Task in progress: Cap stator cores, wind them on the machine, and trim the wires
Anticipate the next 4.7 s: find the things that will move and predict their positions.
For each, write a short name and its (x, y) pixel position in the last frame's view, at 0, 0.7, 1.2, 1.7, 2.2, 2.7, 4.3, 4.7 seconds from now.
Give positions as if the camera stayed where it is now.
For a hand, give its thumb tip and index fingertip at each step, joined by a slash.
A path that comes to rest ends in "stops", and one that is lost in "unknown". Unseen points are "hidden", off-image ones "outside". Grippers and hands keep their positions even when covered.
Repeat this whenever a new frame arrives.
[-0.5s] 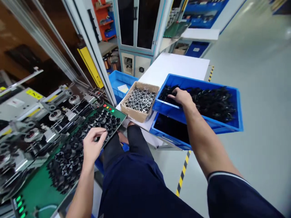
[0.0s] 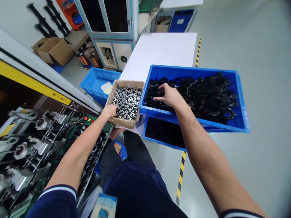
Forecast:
silver stator core: hidden (107, 111) (87, 179) (81, 187) (99, 169) (96, 161) (101, 163) (108, 165)
silver stator core: hidden (112, 118) (89, 197) (81, 205) (98, 184) (102, 173) (107, 176) (112, 186)
black plastic end cap: hidden (175, 91) (89, 185) (85, 189) (102, 171) (99, 160) (103, 158) hidden
black plastic end cap: hidden hidden (100, 188) (94, 195) (109, 175) (121, 168) (111, 169) hidden
left hand: (119, 114)/(118, 111) (111, 118)/(113, 112) (78, 174)/(98, 168) (73, 191)/(92, 169) (92, 165)/(110, 156) (96, 153)/(103, 153) (96, 158)/(102, 154) unknown
right hand: (155, 97)/(158, 88) (166, 84)/(175, 74) (91, 197)/(83, 187) (93, 196)/(74, 191) (103, 182)/(97, 168) (110, 178)/(119, 161) (109, 188)/(113, 171) (113, 184)/(114, 176)

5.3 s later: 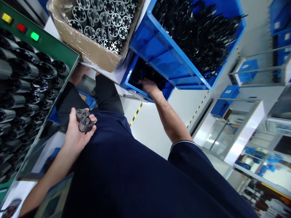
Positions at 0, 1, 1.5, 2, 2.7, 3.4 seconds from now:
silver stator core: (82, 115) (79, 114) (90, 113) (79, 119) (55, 109) (67, 105)
silver stator core: (85, 125) (84, 125) (95, 129) (85, 137) (75, 128) (79, 125)
black plastic end cap: hidden hidden (101, 118) (90, 121) (67, 107) (77, 101)
black plastic end cap: hidden hidden (111, 100) (99, 94) (97, 107) (86, 124)
left hand: (73, 108)/(87, 110) (73, 102)/(81, 105) (77, 98)/(97, 97) (67, 110)/(93, 95) (72, 97)/(72, 97) (50, 82)/(82, 91)
right hand: (139, 90)/(137, 85) (146, 84)/(141, 79) (115, 119)/(108, 113) (98, 114)/(81, 113) (100, 119)/(94, 102) (90, 135)/(82, 129)

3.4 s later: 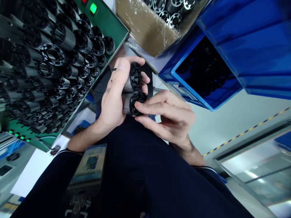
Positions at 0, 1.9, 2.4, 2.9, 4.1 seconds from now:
silver stator core: (126, 78) (23, 109) outside hidden hidden
left hand: (122, 44)/(141, 65) (35, 112)/(23, 104) outside (3, 72)/outside outside

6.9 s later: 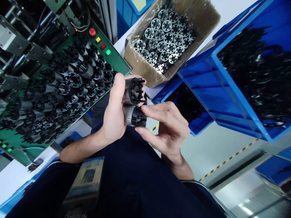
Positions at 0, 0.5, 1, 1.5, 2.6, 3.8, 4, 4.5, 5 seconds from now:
silver stator core: (128, 91) (133, 97) (124, 116) (120, 111) (112, 111) (142, 111) (143, 115) (142, 119) (134, 113)
silver stator core: (130, 115) (141, 116) (126, 132) (120, 120) (112, 119) (141, 127) (142, 132) (138, 133) (136, 129)
black plastic end cap: (139, 117) (148, 111) hidden hidden hidden hidden hidden hidden hidden
black plastic end cap: hidden hidden hidden hidden hidden (160, 117) (149, 118) (149, 122) (143, 115)
black plastic end cap: hidden hidden hidden hidden hidden (171, 120) (158, 122) (158, 131) (154, 127)
left hand: (124, 58)/(144, 86) (128, 83)/(139, 88) (125, 106)/(134, 113) (117, 105)/(126, 109) (109, 105)/(116, 108) (140, 101)/(152, 106) (143, 108)/(154, 106) (145, 117)/(147, 108) (138, 107)/(144, 109)
right hand: (136, 127)/(142, 109) (135, 124)/(149, 109) (127, 131)/(130, 119) (179, 114)/(188, 113) (188, 118)/(182, 113) (160, 115)/(163, 105) (134, 128)/(139, 108) (140, 129)/(140, 116) (144, 125)/(143, 119)

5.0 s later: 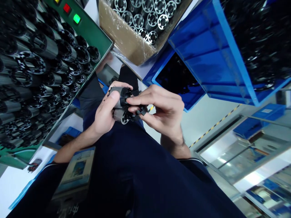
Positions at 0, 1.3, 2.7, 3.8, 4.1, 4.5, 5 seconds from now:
silver stator core: (117, 97) (116, 99) (102, 85) (101, 97) (51, 137) outside (21, 128)
silver stator core: (121, 115) (114, 117) (108, 108) hidden hidden hidden hidden
black plastic end cap: (126, 97) (124, 102) (110, 84) hidden hidden hidden hidden
black plastic end cap: (141, 110) (135, 116) (117, 107) hidden hidden hidden hidden
left hand: (118, 88)/(129, 91) (106, 88)/(131, 91) (81, 62)/(113, 78) (101, 100)/(115, 90) (69, 150)/(53, 129) (12, 141)/outside (35, 128)/(17, 122)
right hand: (130, 109)/(127, 103) (123, 112)/(118, 101) (118, 120)/(112, 110) unknown

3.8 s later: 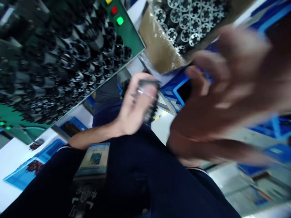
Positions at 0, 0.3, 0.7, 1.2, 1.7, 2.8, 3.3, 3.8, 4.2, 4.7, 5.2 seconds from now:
silver stator core: (148, 90) (87, 116) (26, 113) (46, 103) hidden hidden hidden hidden hidden hidden hidden
silver stator core: hidden hidden hidden hidden hidden hidden (166, 47) (172, 85) (161, 81) (155, 88) (158, 96)
silver stator core: hidden hidden hidden hidden hidden hidden (152, 70) (163, 110) (156, 110) (147, 114) (151, 119)
black plastic end cap: hidden hidden hidden hidden hidden hidden outside (263, 82) (184, 85) (170, 98) (173, 103)
black plastic end cap: hidden hidden hidden hidden hidden hidden hidden outside (216, 117) (194, 124) (195, 124)
left hand: (157, 91)/(160, 86) (102, 132)/(91, 108) (40, 112)/(25, 106) (58, 106)/(44, 97) (101, 56)/(85, 28) outside (172, 33)/(156, 58) (180, 64)/(177, 79) (162, 66)/(176, 67) (157, 79)/(176, 84) (159, 91)/(182, 94)

